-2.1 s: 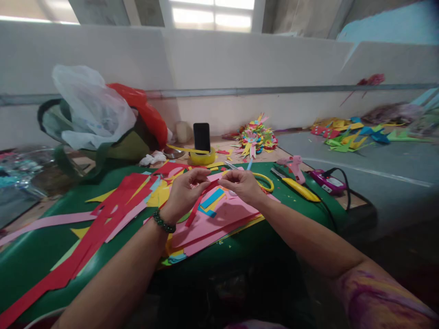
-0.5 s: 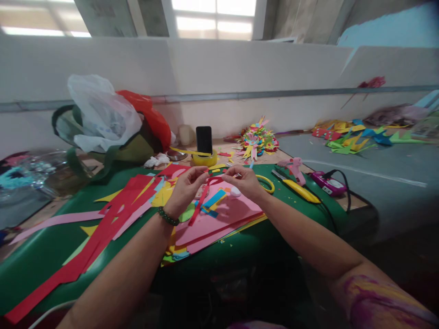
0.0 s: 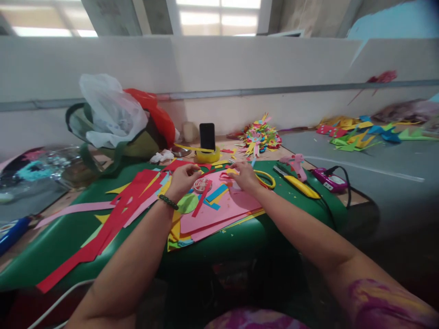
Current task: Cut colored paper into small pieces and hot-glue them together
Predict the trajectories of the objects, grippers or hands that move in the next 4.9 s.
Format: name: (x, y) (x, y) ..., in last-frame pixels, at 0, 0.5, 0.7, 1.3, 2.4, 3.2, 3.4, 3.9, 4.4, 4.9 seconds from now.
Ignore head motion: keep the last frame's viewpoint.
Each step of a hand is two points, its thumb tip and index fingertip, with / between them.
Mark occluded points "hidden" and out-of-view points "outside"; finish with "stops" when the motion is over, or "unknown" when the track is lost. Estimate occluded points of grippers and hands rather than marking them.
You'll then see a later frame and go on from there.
short red paper strip: (201, 199) (198, 205) (198, 204) (205, 167) (212, 170) (216, 177) (217, 178) (217, 176) (217, 179) (214, 172)
short red paper strip: hidden hidden hidden (212, 167) (220, 171) hidden hidden hidden hidden (223, 172)
left hand: (204, 172)/(201, 172) (209, 193)/(201, 190) (207, 194)/(203, 186) (222, 176)/(210, 179) (220, 173)/(214, 179) (222, 179)/(218, 184) (223, 178)/(219, 186) (222, 178)/(216, 187) (224, 182)/(221, 187) (222, 179)/(219, 177)
right hand: (229, 171)/(230, 169) (236, 159)/(235, 161) (230, 164)/(231, 166) (210, 191)/(206, 195) (215, 178)/(223, 188) (215, 182)/(220, 192) (216, 182)/(218, 193) (217, 182)/(224, 191) (219, 182)/(222, 193) (218, 177)/(222, 183)

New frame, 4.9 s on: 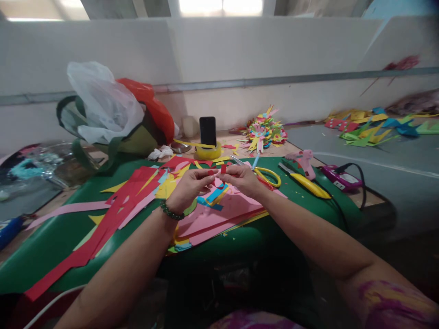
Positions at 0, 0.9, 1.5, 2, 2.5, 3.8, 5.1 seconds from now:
short red paper strip: (214, 171) (219, 183) (216, 181) (209, 176) (211, 177) (212, 178) hidden
short red paper strip: (224, 170) (225, 189) (223, 185) (216, 182) (217, 183) hidden hidden
left hand: (223, 178)/(219, 175) (221, 183)/(219, 187) (218, 173)/(212, 186) (210, 165)/(205, 181) (211, 167)/(205, 182) (212, 167)/(208, 181) (213, 165)/(217, 166)
right hand: (218, 176)/(223, 182) (219, 177)/(222, 187) (218, 174)/(222, 181) (211, 180)/(217, 191) (213, 184)/(218, 191) (212, 180)/(215, 191) (223, 178)/(222, 182)

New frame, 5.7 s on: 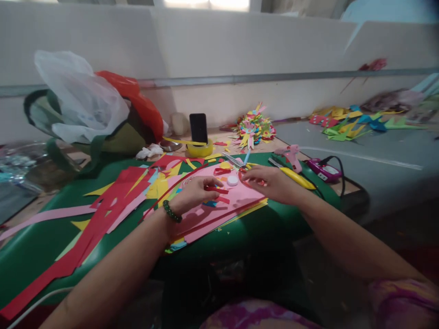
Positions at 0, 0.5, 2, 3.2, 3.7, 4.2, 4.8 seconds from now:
pink hot glue gun: (292, 154) (291, 155) (253, 194) (253, 192) (289, 161) (275, 157) (275, 158)
short red paper strip: (222, 191) (221, 196) (222, 197) (222, 197) (222, 197) (217, 183) (200, 163)
short red paper strip: (223, 200) (223, 200) (223, 200) (223, 200) (223, 200) (223, 200) (209, 167)
left hand: (221, 196)/(224, 189) (223, 200)/(223, 191) (218, 200)/(224, 198) (218, 200)/(224, 198) (216, 199)/(219, 200) (218, 190)/(213, 192) (208, 165)/(200, 169)
right hand: (250, 181)/(241, 183) (283, 167)/(296, 171) (249, 207)/(273, 210) (250, 205)/(275, 208) (276, 171)/(289, 183) (265, 162)/(279, 173) (205, 170)/(208, 177)

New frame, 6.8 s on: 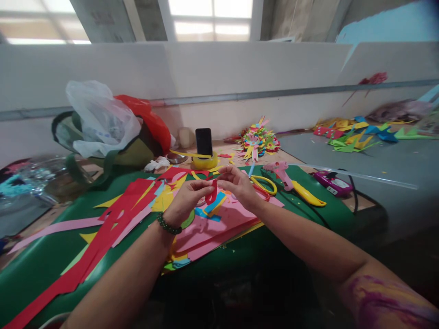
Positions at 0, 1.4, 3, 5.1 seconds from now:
short red paper strip: (211, 194) (214, 178) hidden hidden
short red paper strip: (215, 189) (219, 179) hidden hidden
left hand: (219, 190)/(215, 190) (216, 184)/(212, 185) (207, 191)/(207, 192) (181, 246)/(177, 237)
right hand: (217, 183)/(220, 173) (224, 178)/(222, 168) (226, 173)/(231, 181) (229, 166)/(233, 177)

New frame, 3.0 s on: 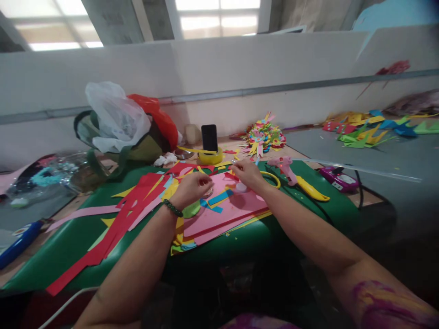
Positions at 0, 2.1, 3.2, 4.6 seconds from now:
left hand: (212, 183)/(212, 185) (188, 232)/(184, 225) (178, 187)/(177, 192) (192, 200)/(189, 188)
right hand: (230, 167)/(235, 176) (233, 160)/(237, 172) (220, 175)/(226, 185) (220, 178)/(227, 188)

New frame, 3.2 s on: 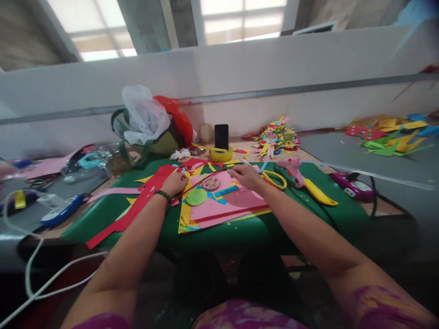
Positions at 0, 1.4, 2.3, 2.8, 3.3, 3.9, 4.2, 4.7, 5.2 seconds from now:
blue paper strip: (226, 191) (226, 191) (222, 193) (229, 184) stops
yellow paper strip: hidden hidden hidden hidden hidden (221, 180) (215, 187) (216, 171) (217, 175)
left hand: (189, 179)/(187, 184) (200, 191)/(198, 180) (198, 198)/(194, 192) (193, 177)/(190, 171) (221, 195)/(219, 195) (220, 186)/(215, 188) (222, 183)/(220, 187) (220, 169)/(215, 175) (221, 173)/(217, 176)
right hand: (227, 171)/(232, 180) (226, 174)/(233, 183) (225, 197)/(226, 193) (226, 181)/(225, 181) (229, 177)/(227, 175) (225, 175)/(227, 178) (225, 178)/(223, 178) (221, 179)/(216, 180) (224, 166)/(229, 170)

